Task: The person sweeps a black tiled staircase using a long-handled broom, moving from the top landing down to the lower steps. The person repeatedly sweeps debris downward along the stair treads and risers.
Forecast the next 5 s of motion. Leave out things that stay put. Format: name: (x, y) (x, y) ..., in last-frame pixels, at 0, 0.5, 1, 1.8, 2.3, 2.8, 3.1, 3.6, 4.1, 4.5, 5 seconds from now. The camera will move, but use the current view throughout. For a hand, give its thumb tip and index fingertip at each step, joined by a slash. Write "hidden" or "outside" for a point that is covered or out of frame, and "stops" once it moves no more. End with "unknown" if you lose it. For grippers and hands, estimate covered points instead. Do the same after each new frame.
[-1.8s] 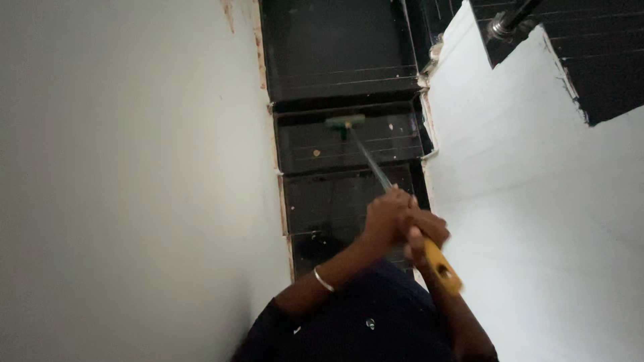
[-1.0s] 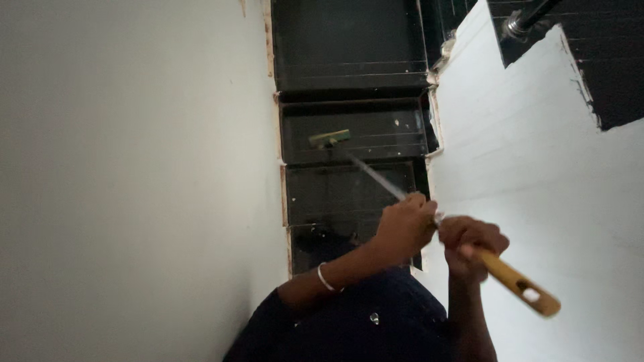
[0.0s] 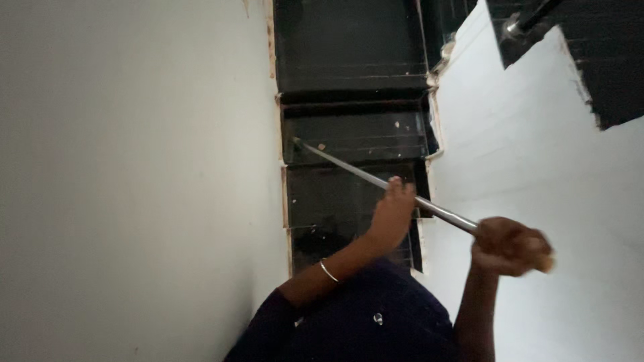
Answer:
long-handled broom with green head and yellow grip: (382, 184) (382, 191) (381, 189) (395, 181) (384, 187) (385, 176) (390, 188) (399, 173) (403, 176) (400, 171) (402, 199)
left hand: (407, 206)/(411, 188) (407, 213)/(410, 199) (415, 225)/(406, 219) (414, 237)/(418, 232) (405, 235)/(412, 232) (409, 224)/(408, 218) (427, 241)/(417, 215) (426, 229)/(424, 193) (425, 241)/(423, 214) (427, 229)/(420, 209) (428, 257)/(420, 232)
right hand: (547, 267)/(535, 254) (554, 270)/(536, 275) (477, 274)/(464, 282) (405, 265)/(410, 261) (416, 272)/(419, 264) (426, 243)/(412, 242) (443, 255)/(422, 257) (435, 219)/(418, 232) (441, 223)/(424, 236) (440, 215)/(425, 230) (449, 249)/(434, 261)

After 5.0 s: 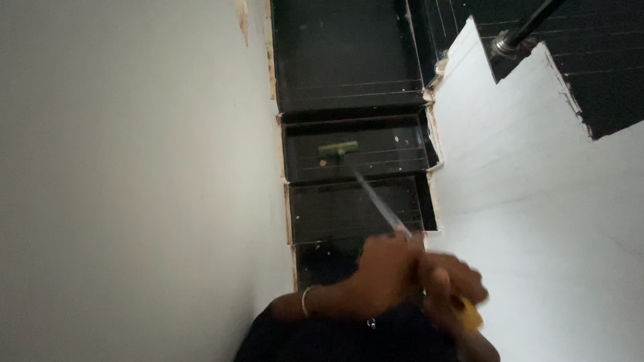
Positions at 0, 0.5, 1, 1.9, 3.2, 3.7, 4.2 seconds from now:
long-handled broom with green head and yellow grip: (393, 220) (386, 226) (382, 209) (372, 200) (403, 210) (420, 225) (410, 218)
left hand: (423, 276)/(414, 252) (419, 277)/(409, 251) (418, 258)/(408, 238) (406, 245)/(400, 224) (437, 244)/(426, 244) (446, 275)/(437, 269) (432, 271)/(423, 261)
right hand: (441, 267)/(429, 280) (445, 279)/(434, 291) (433, 246)/(425, 262) (436, 241)/(424, 247) (452, 284)/(448, 296) (430, 301)/(430, 300) (417, 281)/(416, 277)

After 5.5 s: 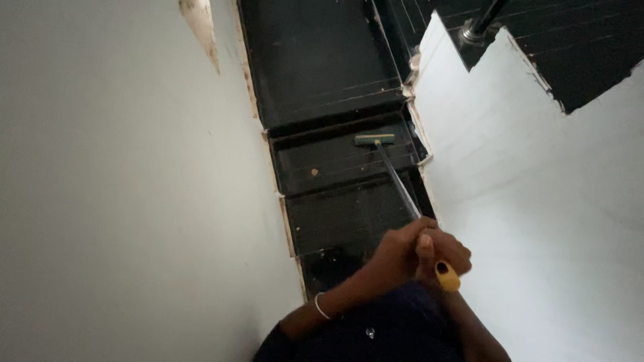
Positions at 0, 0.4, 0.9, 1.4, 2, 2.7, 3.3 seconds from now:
long-handled broom with green head and yellow grip: (409, 202) (415, 201) (404, 185) (404, 186) (413, 189) (410, 192) (402, 185)
left hand: (436, 238)/(435, 226) (437, 248)/(438, 221) (430, 236)/(429, 208) (432, 237)/(429, 211) (429, 237)/(430, 201) (426, 234)/(429, 210) (430, 234)/(425, 210)
right hand: (418, 230)/(412, 235) (429, 236)/(422, 242) (424, 219)/(422, 227) (422, 219)/(418, 222) (424, 219)/(420, 219) (427, 222)/(422, 225) (420, 221)/(415, 219)

